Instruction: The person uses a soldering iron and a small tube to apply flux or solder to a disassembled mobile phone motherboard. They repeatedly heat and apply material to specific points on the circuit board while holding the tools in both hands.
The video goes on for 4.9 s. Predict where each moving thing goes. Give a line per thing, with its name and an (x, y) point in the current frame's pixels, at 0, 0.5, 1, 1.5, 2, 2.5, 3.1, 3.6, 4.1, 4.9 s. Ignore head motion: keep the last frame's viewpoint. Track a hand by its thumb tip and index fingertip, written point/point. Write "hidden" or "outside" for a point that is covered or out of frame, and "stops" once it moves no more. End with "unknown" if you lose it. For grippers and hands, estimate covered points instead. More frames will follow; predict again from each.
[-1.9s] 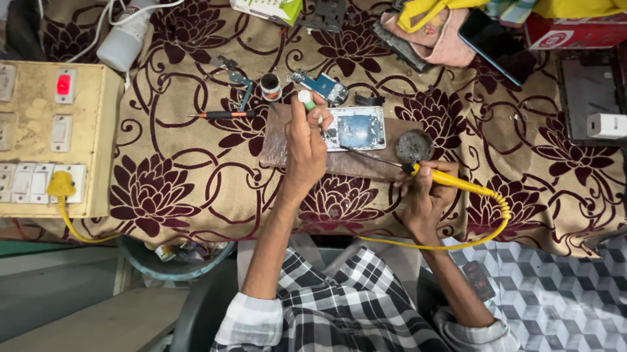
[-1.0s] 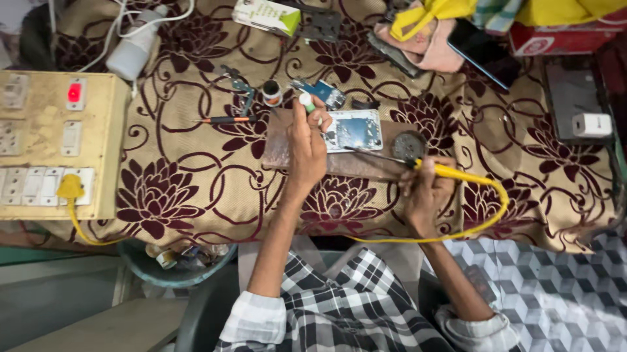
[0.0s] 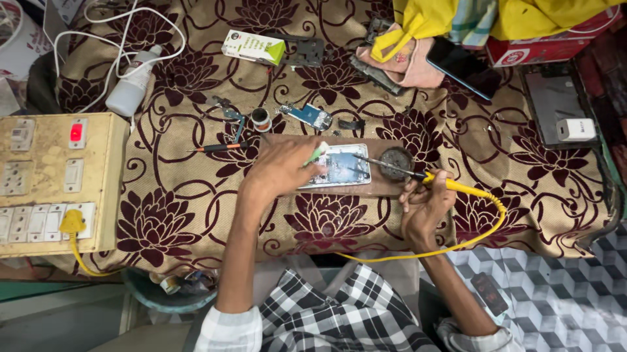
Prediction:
yellow soldering iron: (429, 178) (434, 180) (438, 178) (439, 177) (434, 178) (421, 182) (419, 181) (420, 185) (416, 185) (413, 183)
green and white tube-like tool: (315, 154) (341, 147) (330, 136) (297, 146) (306, 148) (310, 148) (305, 167) (292, 139) (292, 153) (291, 159)
blue phone motherboard: (342, 167) (344, 174) (346, 163) (323, 137) (324, 149) stops
left hand: (325, 166)/(320, 141) (340, 166)/(333, 150) (335, 148)/(327, 141) (309, 149)/(307, 164) (307, 156)/(297, 148) (316, 155)/(304, 152) (298, 160)/(309, 168) (296, 133)/(304, 137) (301, 153)/(305, 157) (293, 162)/(300, 157)
right hand: (446, 173)/(430, 173) (447, 175)/(432, 174) (452, 174)/(435, 173) (455, 173)/(437, 170) (449, 173)/(434, 171) (435, 180)/(425, 176) (431, 178)/(422, 176) (435, 180)/(426, 180) (430, 180)/(423, 181) (421, 178)/(415, 180)

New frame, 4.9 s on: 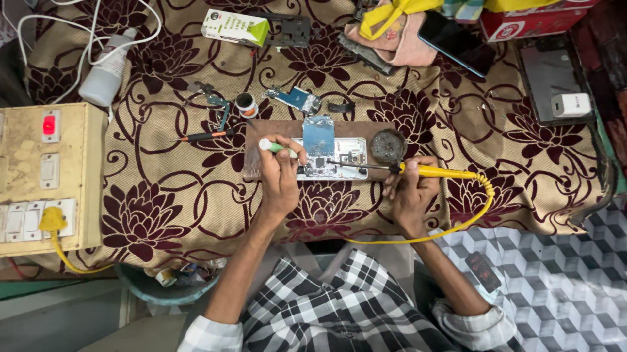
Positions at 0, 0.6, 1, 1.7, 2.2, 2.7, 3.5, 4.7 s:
yellow soldering iron: (406, 168) (405, 168) (402, 168) (404, 168) (402, 168) (410, 169) (405, 187) (394, 185)
green and white tube-like tool: (279, 149) (287, 149) (285, 150) (283, 161) (289, 163) (288, 161) (296, 164) (295, 161)
left hand: (281, 152)/(289, 145) (296, 148)/(275, 119) (291, 154)/(282, 131) (294, 162)/(283, 151) (296, 163)/(286, 153) (298, 163)/(285, 149) (303, 166)/(289, 152) (300, 162)/(293, 155)
right hand: (414, 162)/(408, 165) (414, 160)/(410, 164) (411, 160)/(408, 164) (411, 160)/(408, 164) (409, 164)/(408, 167) (418, 164)/(419, 167) (409, 181)/(419, 182) (391, 173)/(400, 184)

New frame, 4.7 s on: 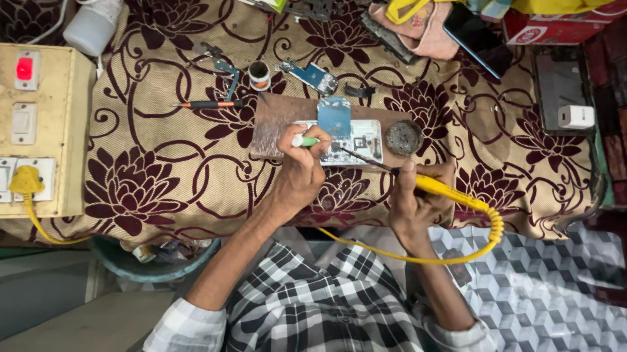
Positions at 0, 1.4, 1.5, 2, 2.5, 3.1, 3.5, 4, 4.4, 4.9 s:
yellow soldering iron: (409, 177) (417, 176) (410, 178) (417, 163) (417, 159) (414, 139) (420, 151) (413, 136) (418, 139) (416, 145)
green and white tube-like tool: (308, 142) (304, 140) (304, 143) (303, 138) (302, 136) (301, 139) (302, 136) (300, 135) (300, 136) (302, 129)
left hand: (311, 143)/(309, 135) (314, 142)/(305, 132) (314, 142)/(305, 133) (310, 141)/(305, 130) (314, 140)/(305, 133) (313, 138)/(305, 134) (314, 138)/(306, 133) (315, 136)/(305, 129) (311, 135)/(304, 124) (311, 130)/(307, 117)
right hand: (410, 164)/(415, 177) (429, 169)/(429, 176) (424, 169)/(421, 178) (420, 147)/(420, 165) (424, 143)/(425, 156) (415, 126)/(418, 146) (423, 134)/(423, 151) (411, 124)/(417, 140) (417, 123)/(417, 140) (410, 130)/(415, 144)

